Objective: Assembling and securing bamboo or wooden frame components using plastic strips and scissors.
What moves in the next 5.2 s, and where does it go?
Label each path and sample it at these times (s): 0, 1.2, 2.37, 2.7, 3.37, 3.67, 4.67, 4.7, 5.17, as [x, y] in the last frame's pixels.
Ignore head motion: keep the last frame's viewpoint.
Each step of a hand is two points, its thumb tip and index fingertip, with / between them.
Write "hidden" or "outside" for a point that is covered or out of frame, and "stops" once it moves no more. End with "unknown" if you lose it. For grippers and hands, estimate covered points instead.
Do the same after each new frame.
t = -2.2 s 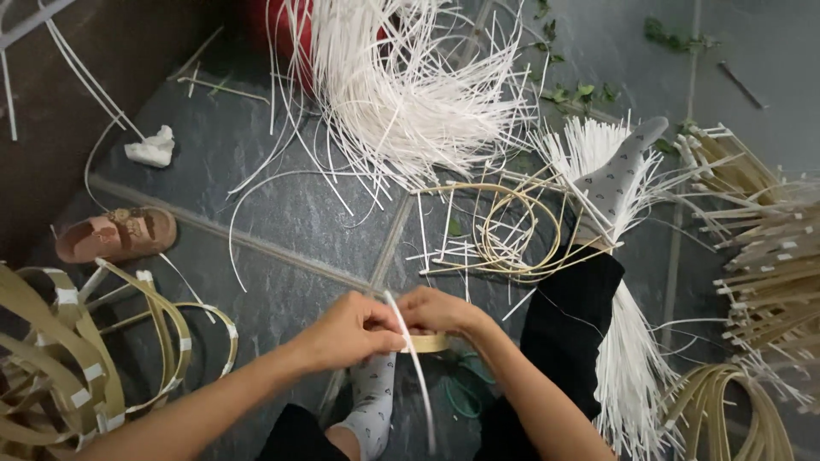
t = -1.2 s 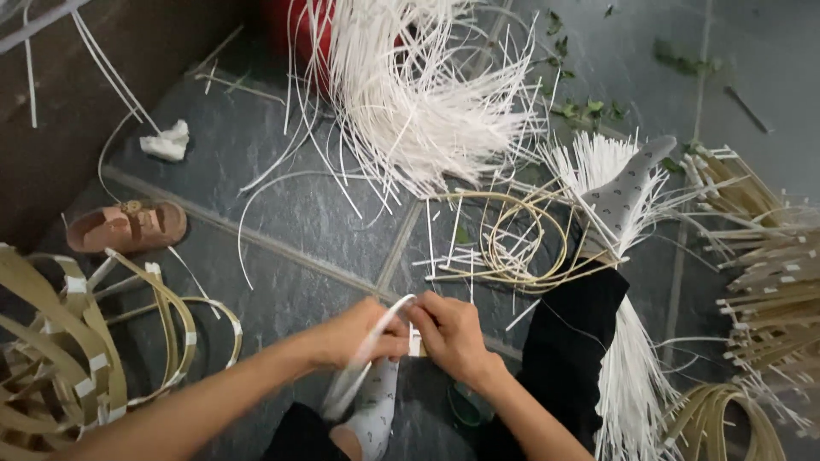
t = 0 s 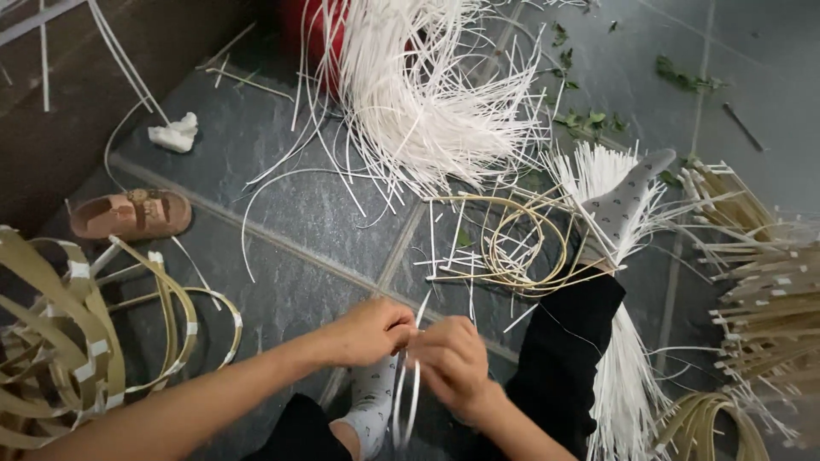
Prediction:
U-shaped bamboo frame with white crossbars: [413, 338] [431, 339] [419, 345] [431, 342] [399, 349] [417, 344] [403, 316] [405, 317] [400, 348]
white plastic strip: [410, 384] [414, 349] [407, 311] [377, 331] [384, 350] [460, 388] [424, 393] [423, 393] [408, 395]
left hand: [414, 334]/[405, 343] [416, 339]/[418, 332] [401, 345]/[401, 343] [409, 347]/[415, 330] [408, 338]/[397, 348] [407, 340]/[400, 347] [403, 319]/[402, 319] [406, 322]/[403, 322] [403, 369]/[398, 365]
right hand: [409, 363]/[412, 356] [415, 317]/[415, 324] [424, 307]/[426, 312] [413, 320]/[417, 331] [395, 370]/[393, 358] [434, 332]/[436, 334] unknown

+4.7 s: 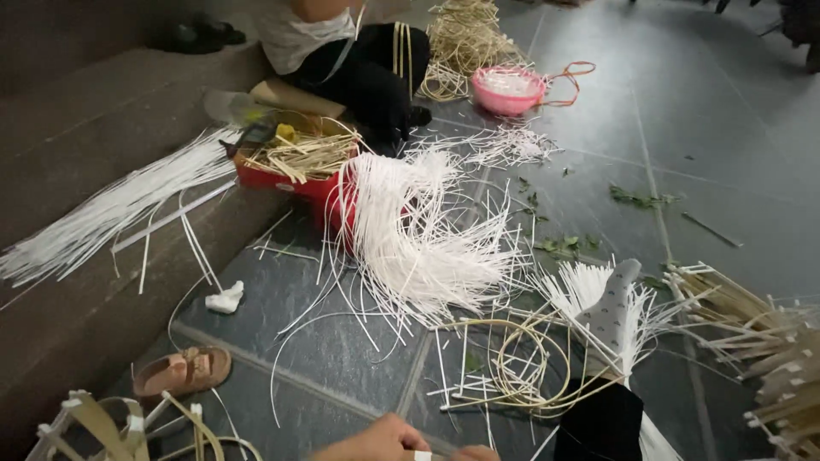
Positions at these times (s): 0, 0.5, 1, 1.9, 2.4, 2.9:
U-shaped bamboo frame with white crossbars: [423, 456] outside outside hidden hidden outside
left hand: [423, 460]/outside outside outside outside unknown

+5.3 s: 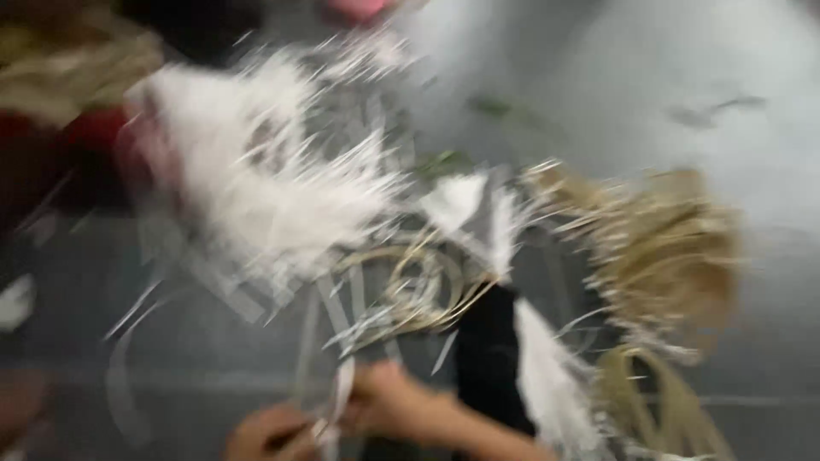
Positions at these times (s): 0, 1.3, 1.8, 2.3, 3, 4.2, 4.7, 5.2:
white plastic strip: [341, 391] [338, 382] [333, 386] [332, 384] [332, 369] outside outside [385, 371]
left hand: outside/[324, 454] [314, 454]/[321, 433] [314, 454]/[319, 431] [313, 450]/[319, 427] [309, 442]/[315, 421] [307, 443]/[314, 427] [306, 439]/[308, 432] [311, 449]/[315, 435]
right hand: [335, 421]/[331, 403] [328, 423]/[329, 420] [328, 432]/[321, 425] [324, 427]/[324, 415] [325, 421]/[323, 417] outside outside [355, 415]/[355, 408]

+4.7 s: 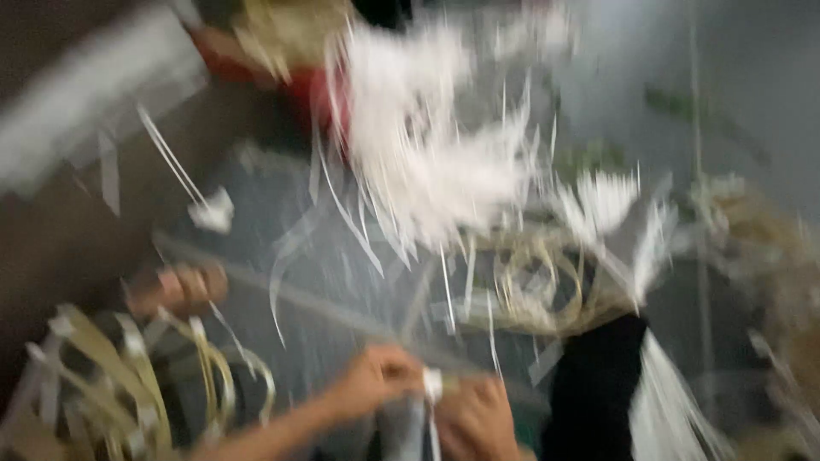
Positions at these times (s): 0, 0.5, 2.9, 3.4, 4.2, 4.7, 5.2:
U-shaped bamboo frame with white crossbars: [436, 383] [434, 386] hidden hidden [515, 343] [549, 400] [551, 401]
white plastic strip: [433, 429] [495, 354] hidden hidden [485, 365] [479, 369] [471, 365]
right hand: [436, 421]/[437, 413] [458, 383]/[458, 377] unknown

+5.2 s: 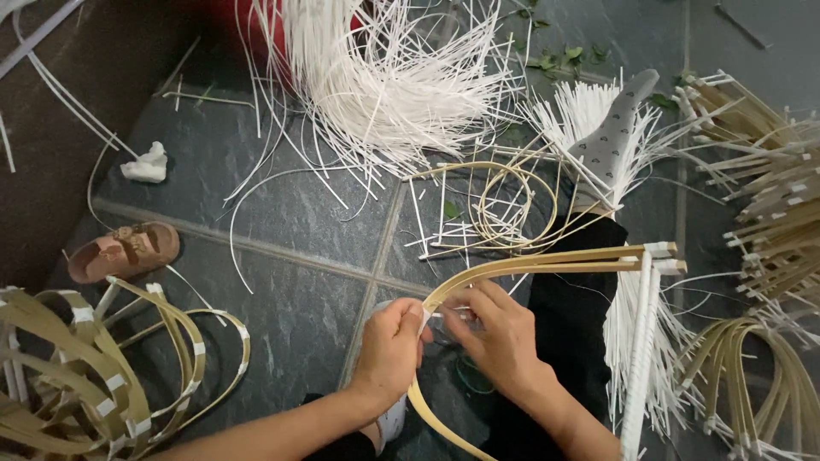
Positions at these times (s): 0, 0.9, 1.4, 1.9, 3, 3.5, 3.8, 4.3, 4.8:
U-shaped bamboo frame with white crossbars: [525, 339] [526, 341] [528, 342] [530, 340] [432, 299] [383, 303] [394, 306] [293, 268] [306, 325]
white plastic strip: [438, 314] [431, 324] [430, 329] [445, 321] [425, 422] [445, 369] [425, 398] [438, 352] [447, 323]
green-handled scissors: [470, 374] [470, 374] [470, 374] [470, 374] [470, 374] [470, 374] [470, 374] [470, 374] [439, 373]
left hand: [417, 306]/[429, 328] [420, 313]/[429, 340] [420, 315]/[430, 338] [421, 313]/[432, 335] [420, 315]/[432, 319] [423, 318]/[434, 329] [430, 326]/[438, 337] [395, 275]/[406, 275] [411, 272]/[416, 264]
right hand: [448, 316]/[449, 302] [440, 321]/[442, 309] [441, 323]/[439, 311] [442, 318]/[442, 307] [424, 418]/[428, 378] [468, 407]/[461, 437] [458, 421]/[454, 429] [494, 370]/[492, 351] [432, 376]/[423, 384]

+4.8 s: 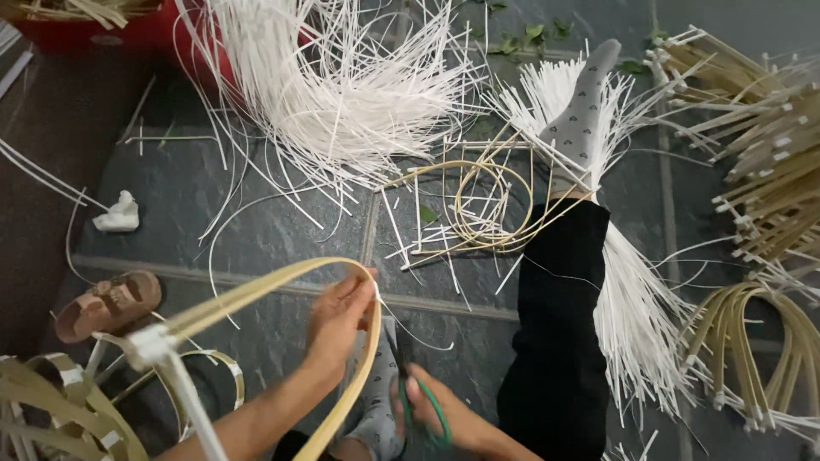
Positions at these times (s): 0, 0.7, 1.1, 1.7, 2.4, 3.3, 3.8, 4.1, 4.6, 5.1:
U-shaped bamboo frame with white crossbars: [263, 359] [416, 279] [367, 293] [365, 333] [417, 339] [434, 345] [401, 346] [401, 349] [395, 352] [414, 345]
green-handled scissors: [413, 384] [455, 408] [465, 403] stops
white plastic strip: hidden hidden hidden hidden [672, 456] [559, 418] [466, 437] [466, 439] [460, 423] [449, 405]
left hand: [369, 287]/[376, 277] [305, 229]/[306, 215] [373, 354]/[376, 324] [339, 356]/[347, 344] [394, 355]/[393, 355] [426, 378]/[435, 357] [436, 396]/[446, 392] [437, 396]/[443, 389] [436, 385]/[443, 376] [421, 352]/[425, 361]
right hand: [402, 391]/[397, 399] [452, 403]/[459, 379] [630, 391]/[626, 383] [639, 458]/[645, 453] [656, 409]/[655, 412] [451, 377]/[441, 364] [456, 399]/[455, 375] [457, 398]/[461, 381] [445, 388]/[442, 376] [460, 378]/[439, 373]

